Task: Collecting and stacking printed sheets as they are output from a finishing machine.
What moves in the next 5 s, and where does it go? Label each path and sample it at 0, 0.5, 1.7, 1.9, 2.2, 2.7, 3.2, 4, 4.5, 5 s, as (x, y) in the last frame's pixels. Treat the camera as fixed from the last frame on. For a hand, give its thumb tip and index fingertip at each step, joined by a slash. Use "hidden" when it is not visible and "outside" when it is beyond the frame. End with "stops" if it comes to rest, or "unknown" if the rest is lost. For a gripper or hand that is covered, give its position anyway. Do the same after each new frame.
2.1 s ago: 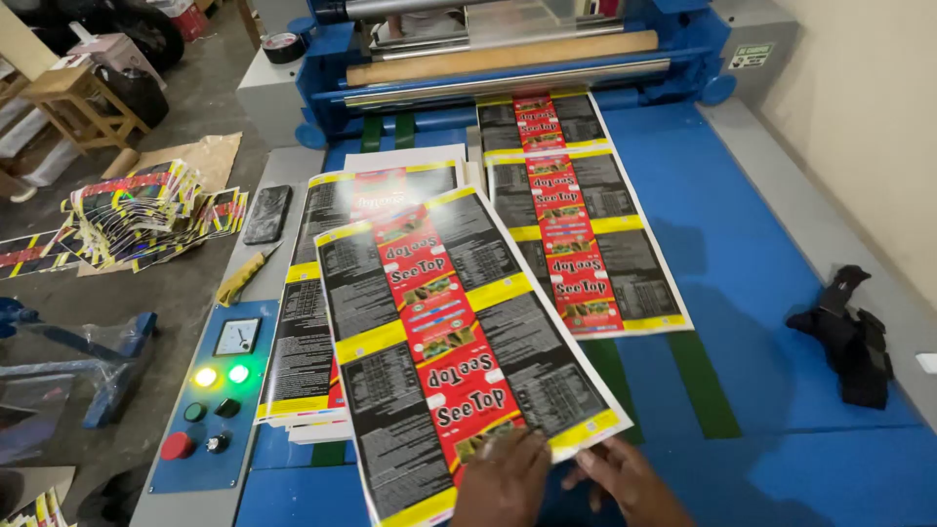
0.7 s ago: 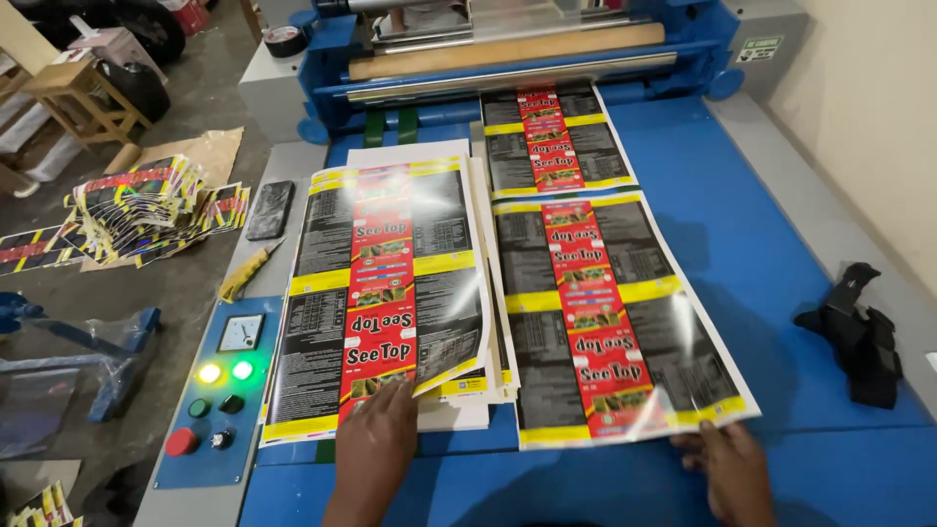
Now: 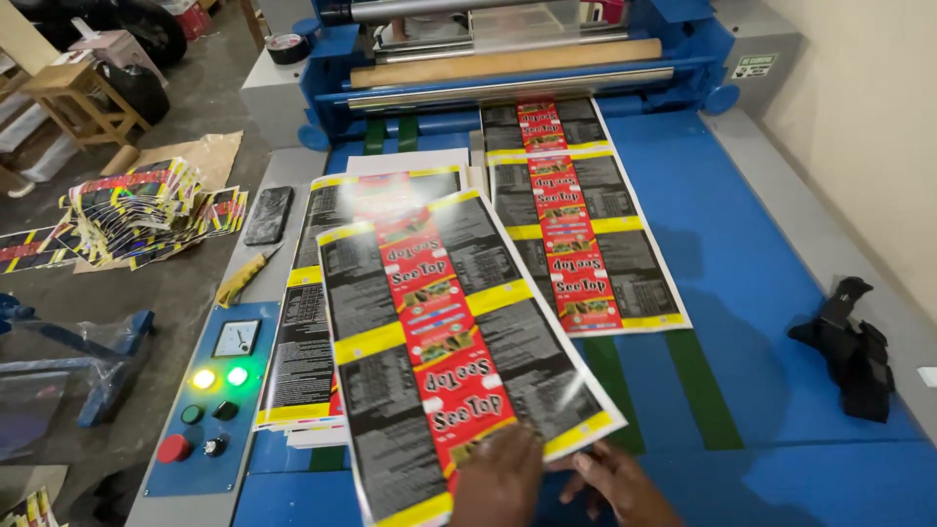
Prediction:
printed SeeTop label sheet: (436, 329) (572, 334) (554, 145) (554, 145) (554, 145) (554, 145) (554, 145) (554, 145) (554, 145) hidden
printed SeeTop label sheet: (306, 296) (306, 296) (391, 300) (424, 322) (478, 339) (608, 351) (596, 333) (547, 137) stops
printed SeeTop label sheet: hidden hidden hidden (328, 303) (328, 303) (328, 303) (393, 297) (462, 354) (585, 346) (606, 360)
printed SeeTop label sheet: hidden hidden hidden hidden hidden hidden hidden (319, 295) (319, 295) (379, 294)
left hand: (536, 467)/(533, 440) (434, 405)/(429, 377) (407, 420)/(408, 394) (489, 451)/(492, 426) (563, 497)/(555, 452) (429, 435)/(414, 394) (418, 419)/(417, 403) (564, 504)/(560, 468) (441, 442)/(412, 389) (401, 424)/(403, 398)
right hand: (581, 461)/(560, 440) (711, 468)/(704, 462) (675, 429)/(677, 411) (610, 461)/(597, 437) (608, 456)/(597, 459) (740, 498)/(734, 485) (706, 460)/(697, 463) (598, 471)/(585, 459) (729, 493)/(719, 485) (730, 493)/(726, 476)

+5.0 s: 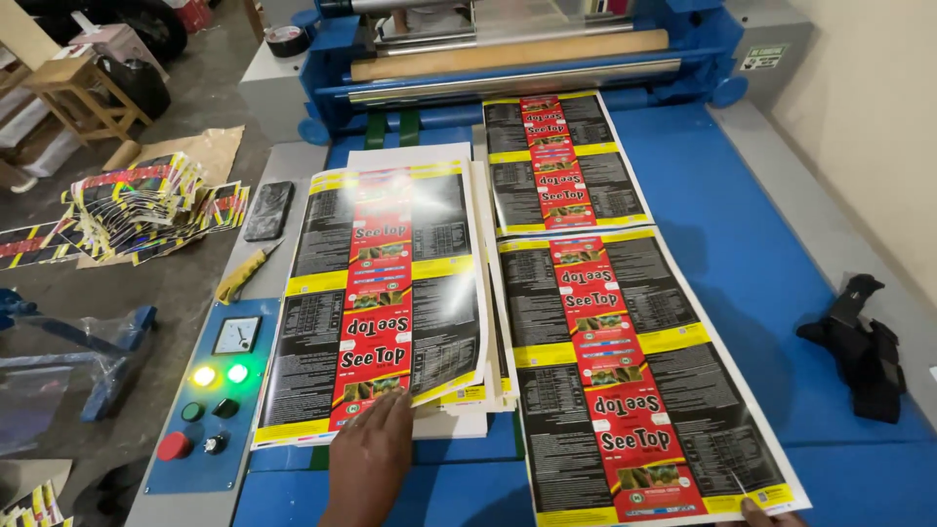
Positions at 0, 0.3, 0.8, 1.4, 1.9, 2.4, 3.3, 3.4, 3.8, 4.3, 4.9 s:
printed SeeTop label sheet: (609, 351) (596, 313) (557, 115) (557, 115) (557, 115) (557, 115) (557, 115) (557, 115) hidden hidden hidden
printed SeeTop label sheet: (378, 287) (384, 286) (411, 313) (528, 350) (625, 344) (597, 301) (570, 137) stops
printed SeeTop label sheet: hidden hidden (371, 277) (371, 277) (371, 277) (390, 280) (480, 337) (508, 333) (613, 332) (603, 312) (561, 128)
printed SeeTop label sheet: hidden hidden hidden hidden hidden hidden (330, 278) (330, 278) (330, 278) (387, 278) (420, 307)
left hand: (402, 418)/(403, 392) (414, 414)/(412, 395) (485, 447)/(481, 428) (476, 428)/(472, 413) (415, 418)/(404, 388) (406, 402)/(406, 387) (564, 469)/(548, 437) (509, 437)/(499, 404) (440, 428)/(407, 378) (412, 403)/(409, 386) (494, 442)/(492, 420)
right hand: (731, 481)/(728, 464) (707, 437)/(698, 431) (654, 442)/(648, 424) (686, 459)/(678, 464) (770, 497)/(774, 470) (693, 415)/(685, 423) (626, 448)/(614, 447) (663, 454)/(651, 452) (754, 485)/(744, 468) (701, 448)/(693, 441) (627, 431)/(617, 414)

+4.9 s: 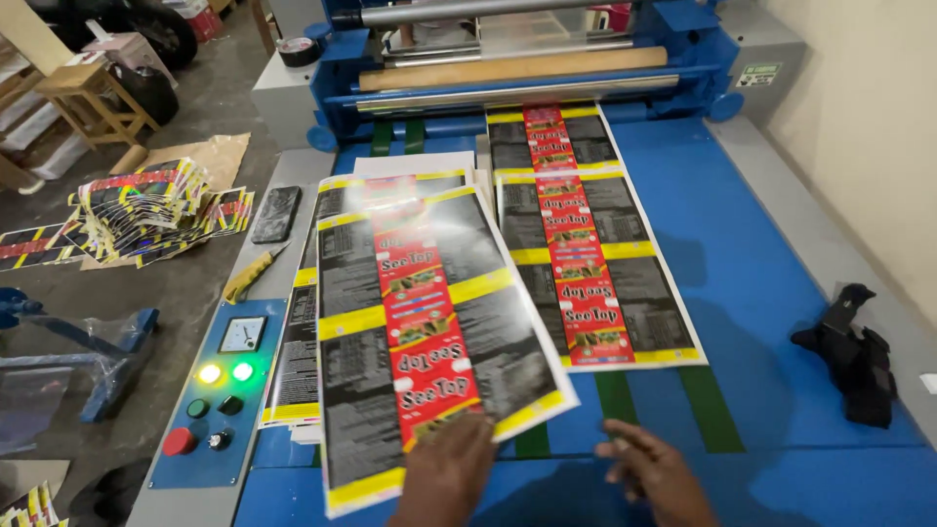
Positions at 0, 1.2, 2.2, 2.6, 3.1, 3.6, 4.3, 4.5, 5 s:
printed SeeTop label sheet: (419, 310) (609, 345) (560, 165) (560, 165) (560, 165) (560, 165) (560, 165) (560, 165) hidden
printed SeeTop label sheet: (300, 305) (386, 287) (457, 332) (564, 331) (612, 350) (590, 303) (569, 221) stops
printed SeeTop label sheet: hidden hidden (321, 283) (321, 283) (389, 286) (392, 292) (460, 332) (512, 340) (605, 346)
left hand: (490, 447)/(488, 425) (421, 416)/(417, 396) (573, 491)/(565, 451) (436, 405)/(430, 373) (418, 415)/(416, 394) (424, 410)/(422, 394) (574, 496)/(565, 456) (483, 428)/(476, 402) (426, 425)/(414, 394)
right hand: (623, 439)/(612, 423) (735, 487)/(729, 481) (596, 455)/(588, 453) (716, 470)/(707, 475) (751, 509)/(749, 489) (694, 410)/(686, 411) (603, 458)/(590, 463) (670, 464)/(661, 467) (751, 507)/(743, 489)

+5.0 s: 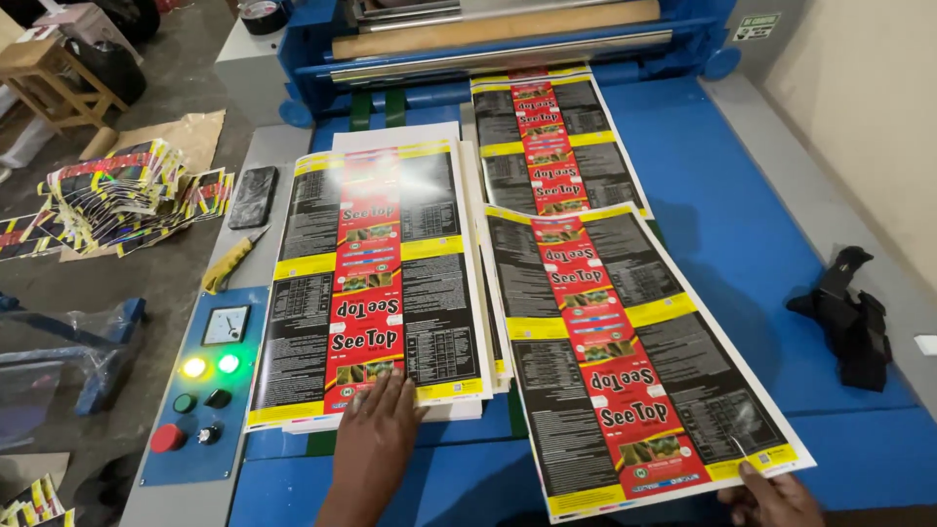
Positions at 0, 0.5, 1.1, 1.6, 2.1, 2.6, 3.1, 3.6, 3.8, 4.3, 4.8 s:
printed SeeTop label sheet: (600, 325) (595, 316) (554, 96) (554, 96) (554, 96) (554, 96) (554, 96) (554, 96) (554, 96) hidden hidden
printed SeeTop label sheet: (367, 265) (367, 268) (369, 269) (459, 293) (602, 318) (590, 286) (548, 128) stops
printed SeeTop label sheet: hidden hidden hidden (307, 269) (307, 269) (369, 268) (397, 287) (497, 316) (561, 315) (601, 329) (576, 266)
printed SeeTop label sheet: hidden hidden hidden hidden hidden hidden (285, 288) (285, 288) (285, 288) (363, 266) (353, 284)
left hand: (420, 410)/(406, 379) (401, 394)/(397, 379) (416, 398)/(416, 377) (544, 438)/(533, 413) (423, 404)/(403, 367) (401, 392)/(401, 373) (468, 416)/(466, 395) (510, 431)/(500, 396) (442, 395)/(427, 363) (405, 395)/(403, 376) (401, 399)/(400, 379)
right hand: (743, 470)/(735, 453) (717, 439)/(710, 428) (658, 347)/(657, 332) (572, 409)/(567, 396) (708, 478)/(704, 455) (674, 397)/(667, 396) (620, 413)/(609, 394) (638, 428)/(631, 438) (692, 444)/(686, 439) (722, 474)/(718, 457) (676, 376)/(667, 367)

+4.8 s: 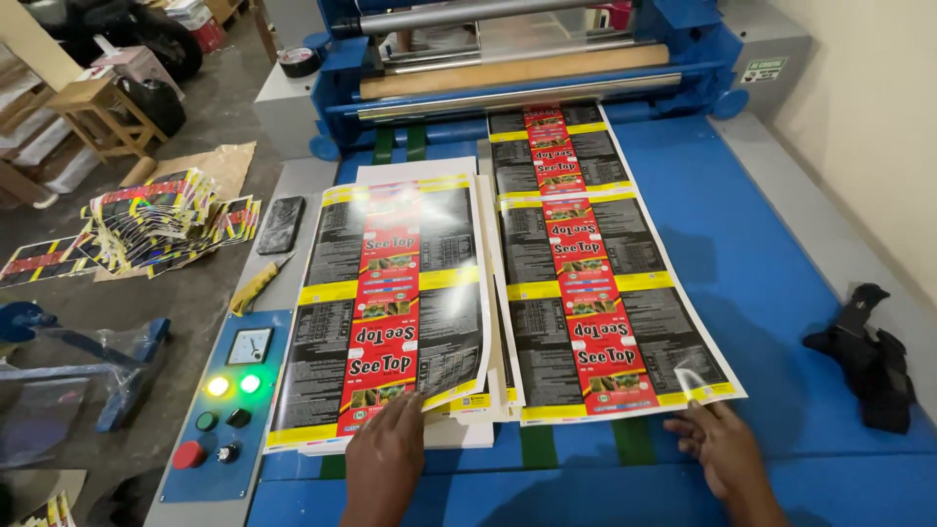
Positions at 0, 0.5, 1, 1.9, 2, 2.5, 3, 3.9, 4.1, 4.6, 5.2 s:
printed SeeTop label sheet: (590, 290) (551, 134) (551, 134) (551, 134) (551, 134) (551, 134) (551, 134) hidden hidden hidden hidden
printed SeeTop label sheet: (387, 293) (492, 349) (586, 342) (595, 307) (592, 295) (557, 168) (557, 168) (557, 168) (557, 168) (557, 168) hidden
printed SeeTop label sheet: hidden (329, 294) (329, 294) (387, 291) (386, 292) (461, 338) (578, 343) (594, 311) (557, 171) stops
printed SeeTop label sheet: hidden hidden hidden hidden hidden (326, 297) (326, 297) (391, 293) (392, 297) (462, 345) (616, 350)
left hand: (416, 416)/(416, 396) (566, 484)/(563, 453) (460, 433)/(432, 384) (417, 414)/(419, 396) (414, 416)/(416, 394) (562, 481)/(557, 463) (456, 427)/(432, 383) (427, 411)/(425, 391) (430, 423)/(428, 402) (588, 508)/(573, 462) (436, 438)/(418, 397)
right hand: (693, 404)/(684, 395) (599, 462)/(582, 447) (726, 490)/(718, 487) (701, 411)/(695, 410) (699, 402)/(690, 394) (587, 481)/(576, 472) (725, 484)/(718, 485) (698, 413)/(691, 413) (703, 417)/(701, 400) (610, 479)/(601, 468) (777, 506)/(771, 488)

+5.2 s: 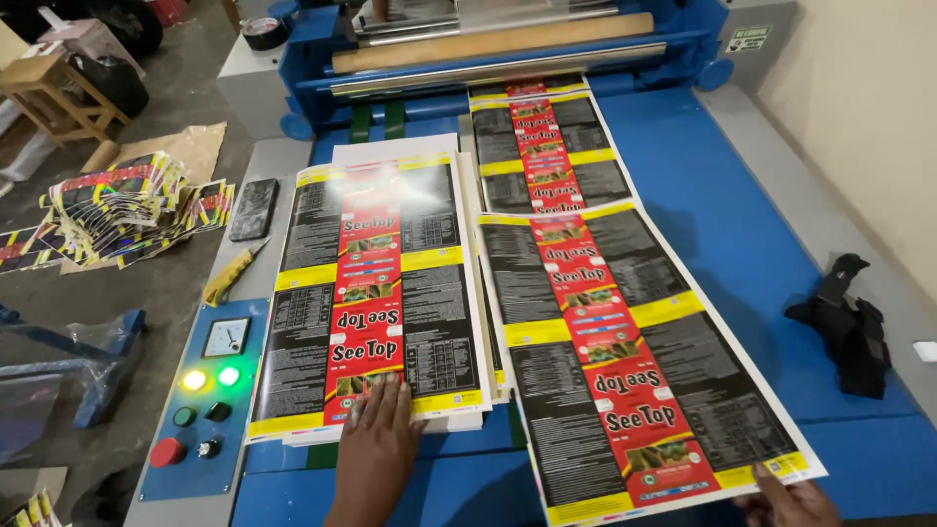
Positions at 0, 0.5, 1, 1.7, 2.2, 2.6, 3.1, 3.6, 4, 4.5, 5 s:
printed SeeTop label sheet: (600, 329) (589, 313) (542, 151) (542, 151) (542, 151) (542, 151) (542, 151) (542, 151) hidden hidden hidden
printed SeeTop label sheet: (367, 277) (370, 282) (391, 304) (554, 322) (615, 344) (595, 311) (540, 196) stops
printed SeeTop label sheet: hidden hidden (274, 314) (274, 314) (371, 278) (382, 281) (404, 314) (509, 333) (604, 330) (594, 323) (573, 258)
printed SeeTop label sheet: hidden hidden hidden hidden hidden hidden (344, 282) (344, 282) (344, 282) (361, 283) (363, 292)
left hand: (423, 424)/(403, 385) (404, 405)/(402, 387) (458, 434)/(455, 411) (426, 403)/(407, 370) (398, 405)/(396, 383) (411, 403)/(408, 386) (480, 445)/(474, 422) (489, 434)/(478, 397) (427, 430)/(408, 390) (402, 406)/(399, 389) (417, 415)/(414, 395)
right hand: (755, 472)/(749, 454) (710, 439)/(701, 442) (661, 427)/(656, 410) (703, 449)/(699, 456) (752, 479)/(749, 464) (701, 420)/(693, 427) (631, 435)/(622, 413) (658, 450)/(651, 464) (742, 472)/(735, 457) (704, 459)/(699, 451) (673, 388)/(670, 367)

